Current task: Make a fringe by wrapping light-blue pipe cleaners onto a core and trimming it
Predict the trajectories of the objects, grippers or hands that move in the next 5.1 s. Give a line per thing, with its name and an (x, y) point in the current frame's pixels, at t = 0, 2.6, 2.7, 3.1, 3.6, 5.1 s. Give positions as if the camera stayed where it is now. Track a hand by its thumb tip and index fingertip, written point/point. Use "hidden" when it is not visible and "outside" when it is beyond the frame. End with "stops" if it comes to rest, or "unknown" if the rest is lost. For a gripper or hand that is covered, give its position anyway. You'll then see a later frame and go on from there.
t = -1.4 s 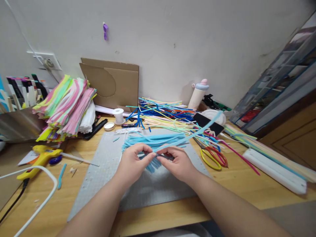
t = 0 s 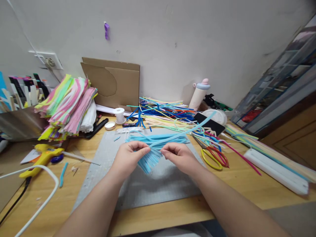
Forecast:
light-blue pipe cleaner fringe piece: (150, 160) (142, 145) (142, 145) (142, 145) (141, 146) (144, 155)
left hand: (151, 148)/(149, 149) (153, 147)/(154, 148) (153, 148)/(156, 150) (152, 149)/(153, 149) (152, 148)/(152, 149) (156, 149)/(155, 147)
right hand: (161, 151)/(162, 157) (156, 152)/(156, 154) (155, 153)/(156, 155) (156, 156)/(154, 153) (156, 154)/(151, 155) (159, 156)/(160, 150)

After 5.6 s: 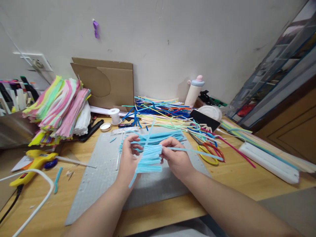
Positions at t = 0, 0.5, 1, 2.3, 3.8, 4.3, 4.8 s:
light-blue pipe cleaner fringe piece: (150, 159) (150, 140) (143, 142) (146, 142) (142, 143) (141, 144) (144, 146)
left hand: (150, 153)/(142, 139) (146, 150)/(144, 147) (144, 159)/(140, 158) (151, 147)/(150, 147) (153, 150)/(151, 147) (151, 153)/(151, 149) (154, 157)/(153, 152)
right hand: (161, 147)/(163, 148) (162, 147)/(162, 145) (168, 169)/(162, 154) (154, 149)/(155, 145) (154, 148)/(156, 150) (154, 157)/(153, 155) (153, 160)/(155, 159)

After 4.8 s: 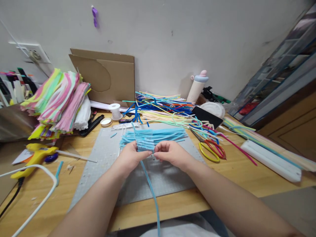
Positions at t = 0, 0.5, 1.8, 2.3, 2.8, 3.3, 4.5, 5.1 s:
light-blue pipe cleaner fringe piece: (145, 142) (145, 142) (139, 138) (140, 140) (142, 140) (147, 139) (144, 143) (148, 137)
left hand: (155, 153)/(154, 148) (154, 153)/(154, 148) (155, 147)/(157, 141) (159, 152)/(157, 147) (159, 153)/(154, 147) (164, 158)/(153, 144) (157, 149)/(157, 143) (157, 149)/(155, 148)
right hand: (154, 155)/(155, 154) (154, 155)/(155, 156) (164, 154)/(160, 146) (162, 155)/(160, 149) (161, 156)/(158, 152) (164, 160)/(160, 159) (155, 147)/(157, 144) (158, 143)/(162, 141)

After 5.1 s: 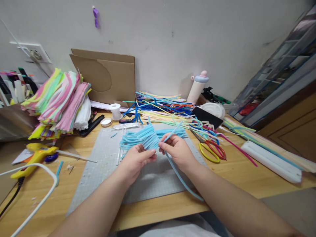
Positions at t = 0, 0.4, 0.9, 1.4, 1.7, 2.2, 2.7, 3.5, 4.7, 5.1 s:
light-blue pipe cleaner fringe piece: (148, 138) (149, 136) (154, 133) (154, 133) (153, 133) (147, 138) (149, 135) (155, 145) (157, 158) (157, 160)
left hand: (157, 150)/(155, 148) (157, 149)/(156, 149) (158, 149)/(153, 150) (155, 146)/(153, 149) (155, 146)/(152, 149) (157, 146)/(155, 148) (153, 148)/(159, 142) (152, 143)/(151, 142) (157, 148)/(155, 146) (158, 147)/(157, 148)
right hand: (158, 144)/(162, 141) (159, 142)/(158, 141) (162, 138)/(164, 138) (161, 140)/(162, 140) (161, 140)/(163, 140) (157, 144)/(159, 144) (159, 141)/(160, 144) (163, 140)/(161, 138) (155, 148)/(155, 146) (155, 150)/(155, 147)

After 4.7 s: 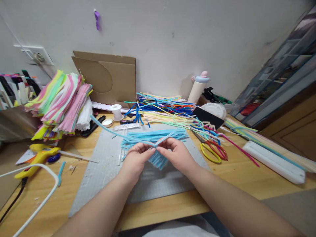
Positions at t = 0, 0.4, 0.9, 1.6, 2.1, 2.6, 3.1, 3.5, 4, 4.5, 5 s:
light-blue pipe cleaner fringe piece: (159, 159) (159, 161) (161, 161) (159, 161) (158, 162) (157, 162) (157, 162) (161, 167) (159, 166) (160, 167) (158, 159)
left hand: (158, 149)/(156, 147) (160, 148)/(158, 148) (159, 149)/(157, 151) (158, 151)/(157, 151) (158, 152)/(156, 150) (157, 152)/(154, 151) (157, 149)/(155, 150) (160, 152)/(157, 151) (159, 152)/(152, 153) (158, 151)/(152, 153) (150, 149)/(151, 146)
right hand: (157, 148)/(156, 146) (156, 150)/(156, 147) (159, 151)/(158, 149) (157, 150)/(156, 150) (157, 149)/(157, 149) (157, 151)/(157, 152) (159, 150)/(157, 153) (158, 153)/(158, 153) (156, 153)/(158, 154) (155, 150)/(159, 153) (159, 144)/(161, 148)

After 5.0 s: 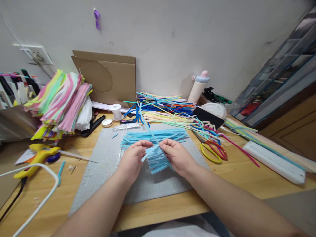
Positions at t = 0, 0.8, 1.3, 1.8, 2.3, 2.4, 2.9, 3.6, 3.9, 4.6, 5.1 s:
light-blue pipe cleaner fringe piece: (157, 159) (159, 151) (158, 151) (158, 152) (161, 152) (162, 153) (158, 150) (157, 160) (170, 161) (160, 155) (151, 153)
left hand: (150, 149)/(151, 146) (152, 143)/(150, 146) (151, 142)/(150, 144) (148, 141)/(147, 146) (148, 143)/(148, 145) (150, 144)/(149, 146) (139, 136)/(148, 139) (147, 143)/(153, 143) (103, 139)/(100, 135) (157, 157)/(151, 160) (136, 193)/(152, 182)
right hand: (159, 144)/(161, 148) (161, 141)/(162, 145) (161, 142)/(162, 144) (161, 141)/(163, 144) (163, 140)/(164, 142) (163, 140)/(164, 142) (162, 141)/(163, 143) (160, 147)/(162, 150) (162, 149)/(161, 151) (149, 153)/(148, 152) (176, 166)/(174, 168)

